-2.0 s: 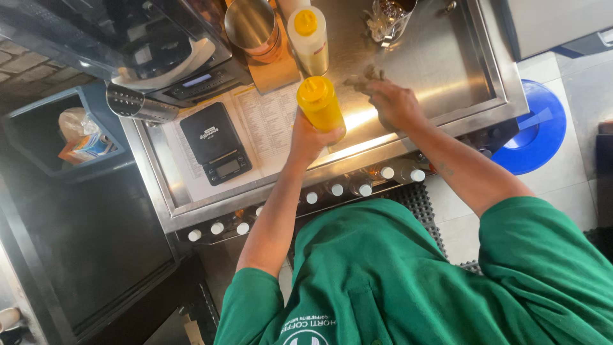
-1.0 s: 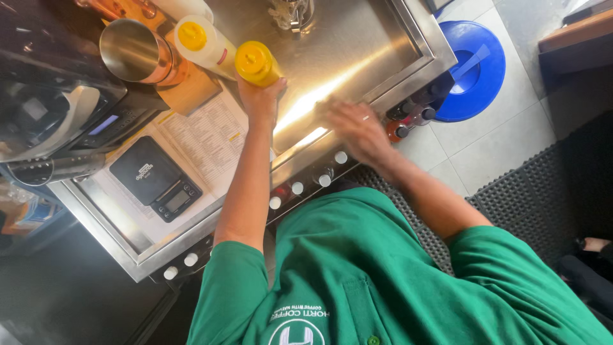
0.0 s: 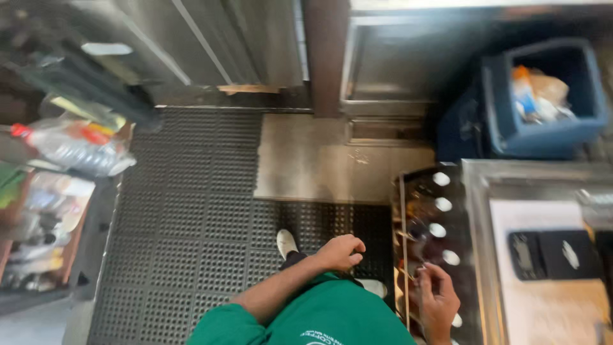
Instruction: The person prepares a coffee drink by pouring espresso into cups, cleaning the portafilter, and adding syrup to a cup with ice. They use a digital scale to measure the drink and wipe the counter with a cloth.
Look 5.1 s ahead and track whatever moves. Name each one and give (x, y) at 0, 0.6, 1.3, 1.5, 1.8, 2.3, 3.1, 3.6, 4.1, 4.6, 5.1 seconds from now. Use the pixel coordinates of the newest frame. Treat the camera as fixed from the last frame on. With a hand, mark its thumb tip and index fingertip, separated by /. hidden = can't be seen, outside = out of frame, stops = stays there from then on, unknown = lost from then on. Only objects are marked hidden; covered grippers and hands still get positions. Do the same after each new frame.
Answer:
white paper order slip: hidden hidden outside outside outside outside outside outside (2, 65) outside outside
left hand: (359, 257)/(360, 250) (139, 268)/(145, 272) (123, 207)/(127, 210) (71, 224)/(77, 224) (5, 301)/(8, 301) outside outside outside outside outside outside
right hand: (426, 274)/(429, 266) (225, 182)/(223, 176) (113, 127)/(108, 127) (89, 132)/(90, 135) (96, 157)/(104, 159) outside outside outside outside outside outside

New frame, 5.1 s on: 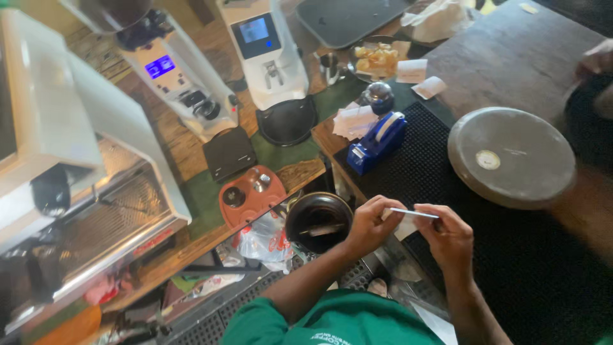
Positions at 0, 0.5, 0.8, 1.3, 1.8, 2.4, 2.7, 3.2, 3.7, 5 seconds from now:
white paper order slip: (414, 213) (458, 174) (497, 150) (539, 141) (561, 130) hidden hidden hidden hidden hidden
small white paper order slip: (405, 228) (424, 198) (426, 205) (425, 204) (425, 205) (425, 200) (407, 200) (386, 134) (356, 116) (362, 115)
left hand: (401, 212)/(402, 208) (417, 190)/(413, 185) (422, 199)/(419, 195) (419, 196)/(416, 194) (419, 196)/(417, 194) (417, 197)/(418, 191) (399, 203)/(402, 198) (396, 204)/(399, 199) (394, 205)/(398, 197) (401, 204)/(402, 198)
right hand: (414, 217)/(417, 207) (474, 176)/(475, 173) (502, 165)/(511, 168) (534, 152)/(542, 146) (548, 148)/(550, 141) (442, 170)/(436, 170) (421, 183)/(403, 191) (391, 140)/(390, 129) (357, 105)/(363, 100) (418, 61)/(453, 45)

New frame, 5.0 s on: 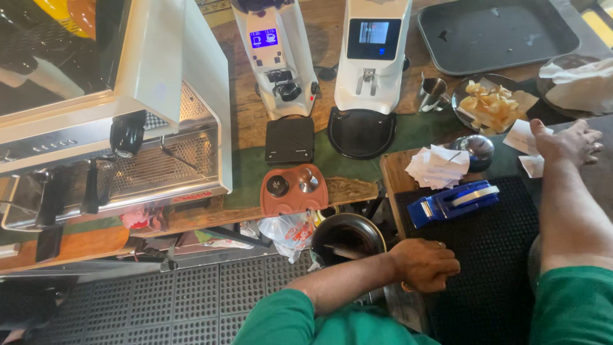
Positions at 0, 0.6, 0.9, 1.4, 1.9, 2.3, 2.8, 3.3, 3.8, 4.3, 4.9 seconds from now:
handwritten paper order slip: (522, 137) (530, 137) (532, 135) (532, 133) (576, 119) (520, 162) (568, 147) (273, 306) outside outside outside
curled paper order slip: (532, 166) (532, 166) (532, 166) (532, 166) (532, 166) (506, 171) (565, 151) (286, 305) outside outside outside
left hand: (444, 280)/(447, 273) (445, 277)/(449, 272) (448, 276)/(451, 272) (445, 275)/(448, 271) (444, 271)/(451, 268) (447, 271)/(452, 268) (447, 274)/(453, 268) (279, 331)/(278, 290) outside outside outside
right hand: (533, 125)/(587, 124) (524, 138)/(565, 139) (531, 139)/(574, 136) (535, 129)/(575, 135) (563, 127)/(575, 117) (520, 171)/(541, 146) (567, 148)/(571, 149) (301, 294)/(304, 278) outside outside outside

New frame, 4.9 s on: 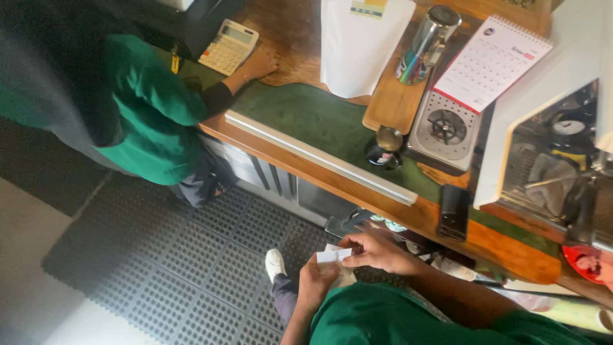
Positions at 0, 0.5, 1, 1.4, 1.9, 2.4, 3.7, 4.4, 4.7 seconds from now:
handwritten paper order slip: (334, 256) (263, 224) (245, 215) (255, 215) (262, 216) (301, 258) outside outside outside
curled paper order slip: (343, 274) (260, 239) (241, 231) (253, 228) (260, 230) (297, 276) outside outside outside
left hand: (336, 267)/(333, 258) (258, 227)/(265, 223) (240, 213)/(248, 218) (253, 213)/(259, 216) (260, 216)/(264, 218) (296, 260)/(296, 256) outside outside outside
right hand: (345, 261)/(338, 252) (274, 227)/(274, 225) (252, 220)/(256, 218) (262, 219)/(265, 216) (270, 222)/(273, 219) (304, 264)/(308, 261) outside outside outside

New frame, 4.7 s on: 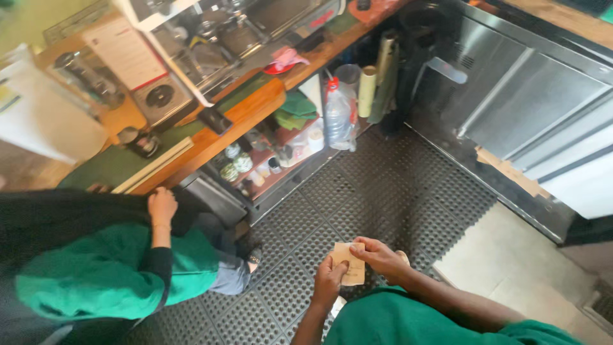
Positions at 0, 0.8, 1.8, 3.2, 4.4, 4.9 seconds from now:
handwritten paper order slip: (348, 263) (490, 180) (510, 59) outside outside outside
curled paper order slip: (351, 272) (488, 195) (506, 72) outside outside outside
left hand: (346, 261)/(350, 252) (484, 184)/(478, 179) (496, 71)/(498, 70) outside outside outside
right hand: (353, 247)/(350, 253) (496, 183)/(490, 185) (518, 61)/(511, 65) outside outside outside

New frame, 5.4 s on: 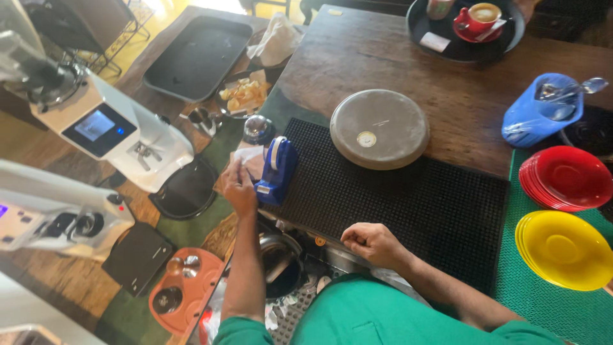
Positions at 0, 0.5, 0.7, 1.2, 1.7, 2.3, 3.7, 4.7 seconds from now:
left hand: (244, 168)/(238, 159) (320, 216)/(317, 212) (341, 211)/(344, 209) (340, 215)/(345, 210) (341, 217)/(345, 211) (341, 217)/(344, 210) (342, 217)/(341, 212) outside
right hand: (348, 245)/(344, 240) (341, 241)/(339, 237) (346, 232)/(345, 238) (344, 233)/(345, 239) (345, 233)/(344, 238) (343, 233)/(346, 238) (349, 230)/(349, 235) (339, 225)/(338, 225)

